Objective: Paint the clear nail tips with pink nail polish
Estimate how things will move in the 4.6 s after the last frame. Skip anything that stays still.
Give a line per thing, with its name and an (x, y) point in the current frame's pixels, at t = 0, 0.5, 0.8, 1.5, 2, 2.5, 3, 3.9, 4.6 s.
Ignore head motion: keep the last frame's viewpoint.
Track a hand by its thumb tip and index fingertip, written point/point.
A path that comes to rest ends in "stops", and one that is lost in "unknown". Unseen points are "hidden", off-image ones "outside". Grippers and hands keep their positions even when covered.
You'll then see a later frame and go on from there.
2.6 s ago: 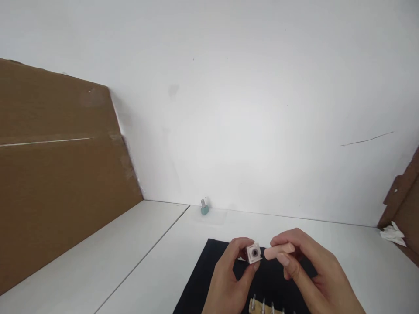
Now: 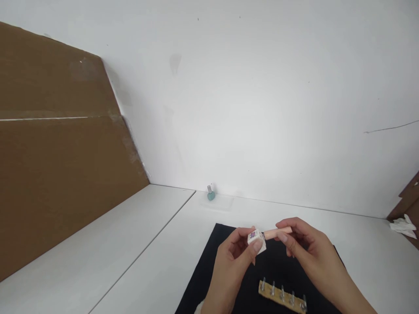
pink nail polish brush cap: (277, 233) (282, 232) (282, 232) (280, 232) (282, 232) (286, 234) (287, 237) (283, 236) (344, 217)
square white nail polish bottle: (257, 242) (262, 245) (264, 247) (264, 244) (265, 245) (271, 254) (275, 257) (271, 248) (290, 253)
left hand: (262, 237)/(258, 236) (265, 238)/(265, 247) (269, 245)/(265, 246) (258, 232)/(265, 255) (271, 244)/(266, 246) (278, 278)/(268, 258) (286, 279)/(274, 259) (278, 260)/(270, 248) (291, 261)/(287, 253)
right hand: (280, 231)/(276, 232) (282, 226)/(277, 228) (282, 221)/(277, 232) (280, 226)/(277, 232) (283, 225)/(278, 231) (284, 222)/(283, 237) (283, 223)/(288, 243) (281, 230)/(281, 245) (348, 211)/(337, 220)

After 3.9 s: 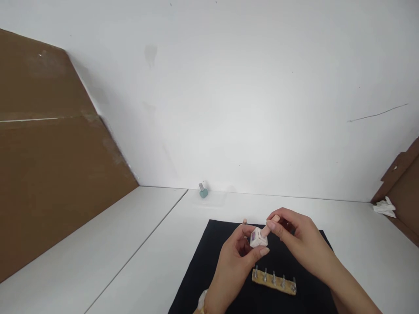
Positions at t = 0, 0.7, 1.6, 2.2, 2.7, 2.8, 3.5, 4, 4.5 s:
pink nail polish brush cap: (270, 226) (323, 203) (350, 200) (358, 200) (351, 200) (347, 201) (333, 201) (329, 201) (322, 202)
square white nail polish bottle: (259, 238) (278, 241) (282, 239) stops
left hand: (266, 249)/(259, 239) (281, 249)/(277, 241) (254, 292)/(250, 300) (254, 285)/(252, 287) (264, 276)/(260, 271) (263, 275)/(260, 269) (264, 271)/(262, 272) (259, 270)/(255, 274) (259, 274)/(253, 279)
right hand: (267, 220)/(268, 234) (326, 197)/(317, 206) (353, 193)/(344, 204) (363, 193)/(350, 200) (353, 193)/(344, 203) (348, 195)/(343, 203) (334, 196)/(330, 204) (330, 196)/(324, 204) (324, 197)/(317, 203)

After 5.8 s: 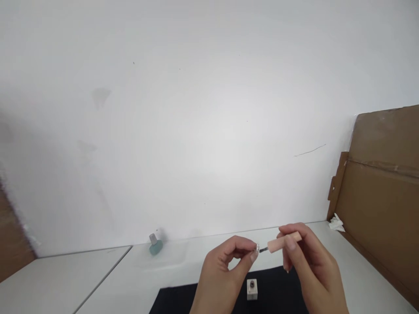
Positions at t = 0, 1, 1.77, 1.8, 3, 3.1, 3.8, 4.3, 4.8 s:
pink nail polish brush cap: (283, 242) (291, 240) (289, 240) (288, 243) (286, 246) (279, 247) (289, 244) (285, 237) (288, 237)
clear nail tip on metal holder: (257, 249) (267, 259) (268, 261) (268, 261) (262, 251) (263, 251) (263, 255) (267, 259) (268, 260)
left hand: (256, 250)/(255, 254) (262, 258)/(267, 264) (261, 258)/(266, 269) (261, 258)/(266, 269) (266, 255)/(260, 258) (268, 257)/(261, 260) (268, 259)/(261, 263) (267, 261)/(266, 266) (265, 263)/(268, 267)
right hand: (289, 234)/(280, 238) (290, 231)/(286, 249) (286, 231)/(284, 250) (285, 232)/(284, 252) (284, 237)/(282, 252) (280, 238)/(280, 252) (287, 233)/(287, 247) (284, 230)/(284, 248) (286, 228)/(285, 246)

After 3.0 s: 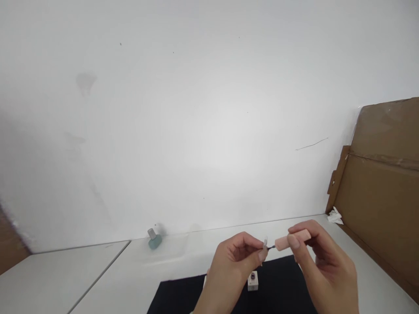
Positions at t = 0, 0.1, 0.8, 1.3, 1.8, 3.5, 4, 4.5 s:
pink nail polish brush cap: (291, 240) (284, 241) (294, 238) (290, 231) (293, 231) hidden hidden (327, 232)
clear nail tip on metal holder: (265, 245) (266, 245) (267, 249) (270, 253) (271, 253) outside outside outside
left hand: (269, 249)/(263, 252) (271, 252)/(264, 254) (271, 253)/(264, 257) (270, 255)/(269, 259) (268, 257)/(271, 260) outside outside outside
right hand: (289, 231)/(287, 246) (285, 232)/(284, 246) (292, 227)/(292, 241) (289, 224)/(288, 242) (291, 222)/(289, 240) unknown

